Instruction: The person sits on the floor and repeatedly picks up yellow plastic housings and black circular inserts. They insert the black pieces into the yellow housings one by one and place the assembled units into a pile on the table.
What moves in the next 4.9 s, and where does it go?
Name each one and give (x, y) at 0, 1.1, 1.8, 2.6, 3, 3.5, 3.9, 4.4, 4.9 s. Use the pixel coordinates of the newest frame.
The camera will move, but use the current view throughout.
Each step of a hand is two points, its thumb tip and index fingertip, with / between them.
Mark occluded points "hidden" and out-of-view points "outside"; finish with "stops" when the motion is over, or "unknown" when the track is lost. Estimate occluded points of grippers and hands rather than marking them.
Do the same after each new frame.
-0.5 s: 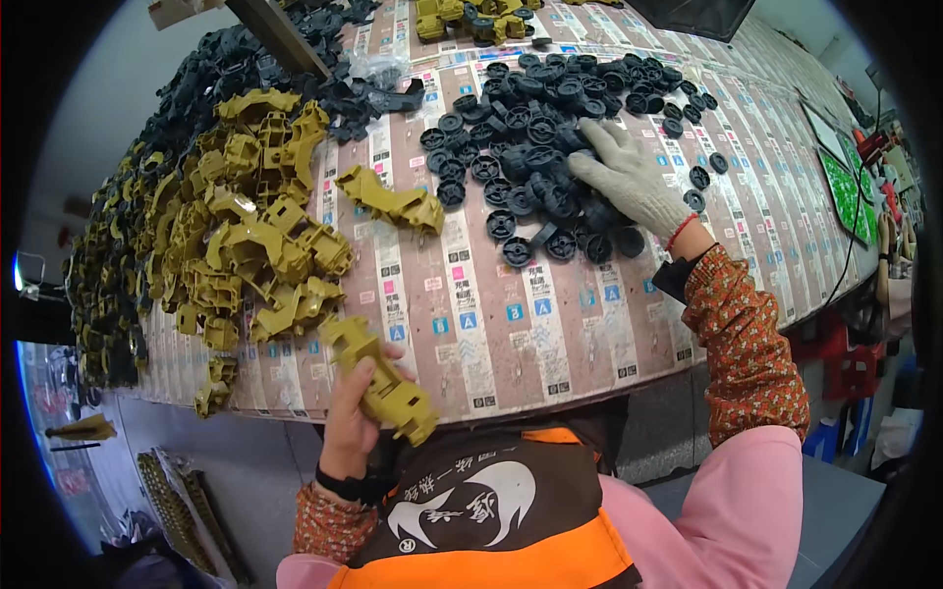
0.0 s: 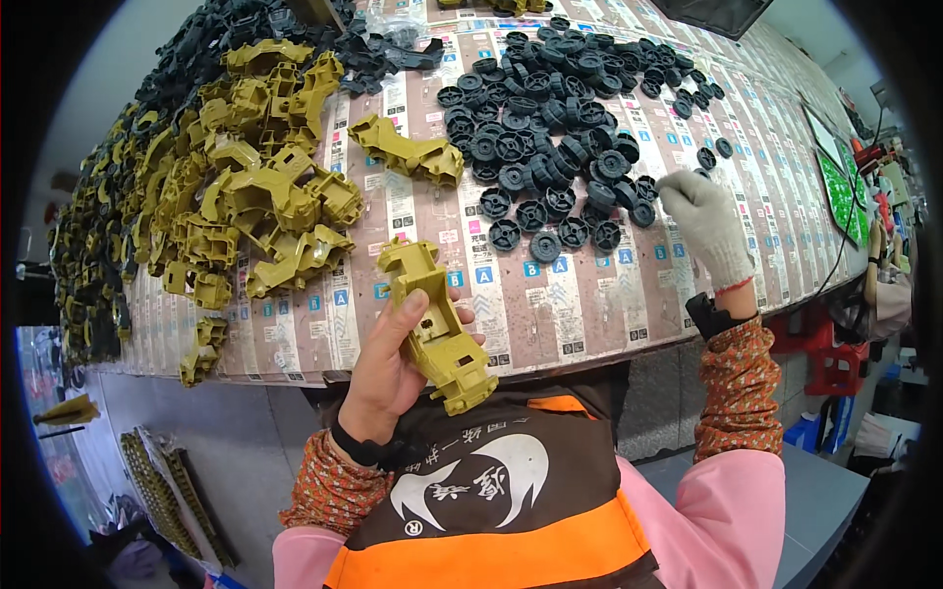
yellow plastic housing: (438, 327) (481, 329) (501, 338) (501, 324) (453, 301) (451, 300) (444, 324) (494, 329) (519, 304)
black plastic wheel: hidden (572, 280) (551, 276) (528, 271) (461, 242) (457, 242) hidden hidden hidden
black plastic wheel: (606, 236) (606, 236) (606, 236) (600, 244) (584, 268) (521, 338) hidden hidden hidden
left hand: (416, 295)/(439, 271) (473, 291)/(486, 265) (517, 345)/(491, 282) (520, 321)/(496, 264) (467, 281)/(455, 257) (477, 288)/(433, 251) (470, 335)/(397, 276) (503, 343)/(499, 268) (412, 307)/(437, 221)
right hand: (661, 191)/(659, 185) (580, 288)/(568, 257) (539, 331)/(535, 280) (611, 249)/(620, 240) (578, 282)/(588, 267) (524, 360)/(519, 323) (517, 375)/(509, 333) (563, 319)/(569, 250) (581, 318)/(575, 297)

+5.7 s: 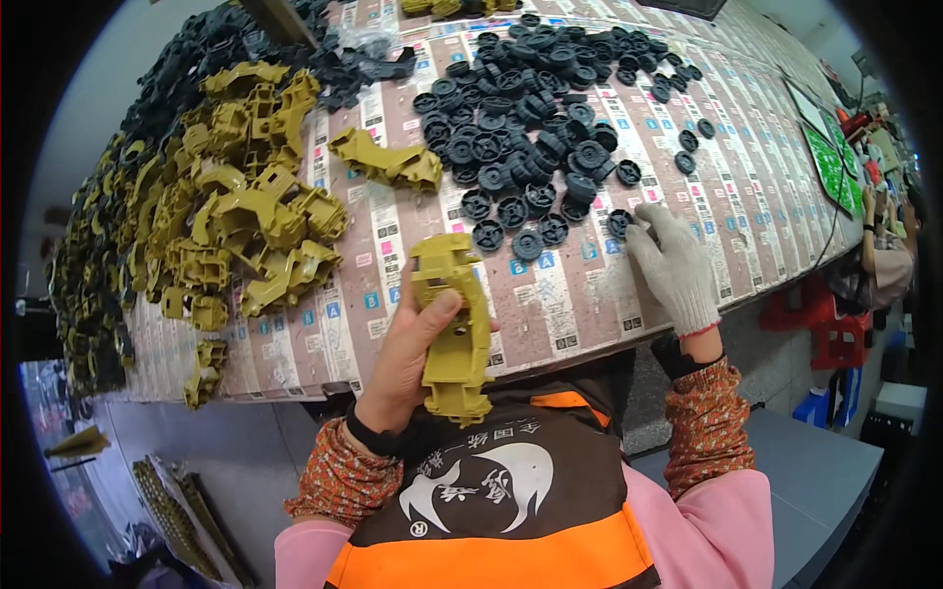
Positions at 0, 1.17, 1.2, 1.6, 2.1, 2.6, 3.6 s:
yellow plastic housing: (454, 330) (488, 342) (489, 344) (470, 344) (465, 346) (456, 352) (406, 325)
black plastic wheel: hidden (466, 305) (467, 307) (437, 294) hidden hidden hidden
black plastic wheel: (620, 224) hidden hidden hidden hidden (475, 292) hidden
black plastic wheel: (554, 230) (554, 230) (554, 230) (538, 246) (518, 267) (502, 283) (482, 341)
left hand: (451, 293)/(445, 257) (511, 346)/(467, 267) (513, 352)/(472, 270) (490, 323)/(451, 258) (470, 307)/(441, 258) (438, 302)/(445, 262) (411, 303)/(347, 247)
right hand: (639, 230)/(644, 217) (525, 325)/(514, 285) (529, 328)/(516, 288) (544, 258)/(545, 242) (535, 275)/(521, 248) (516, 290)/(498, 264) (507, 371)/(482, 314)

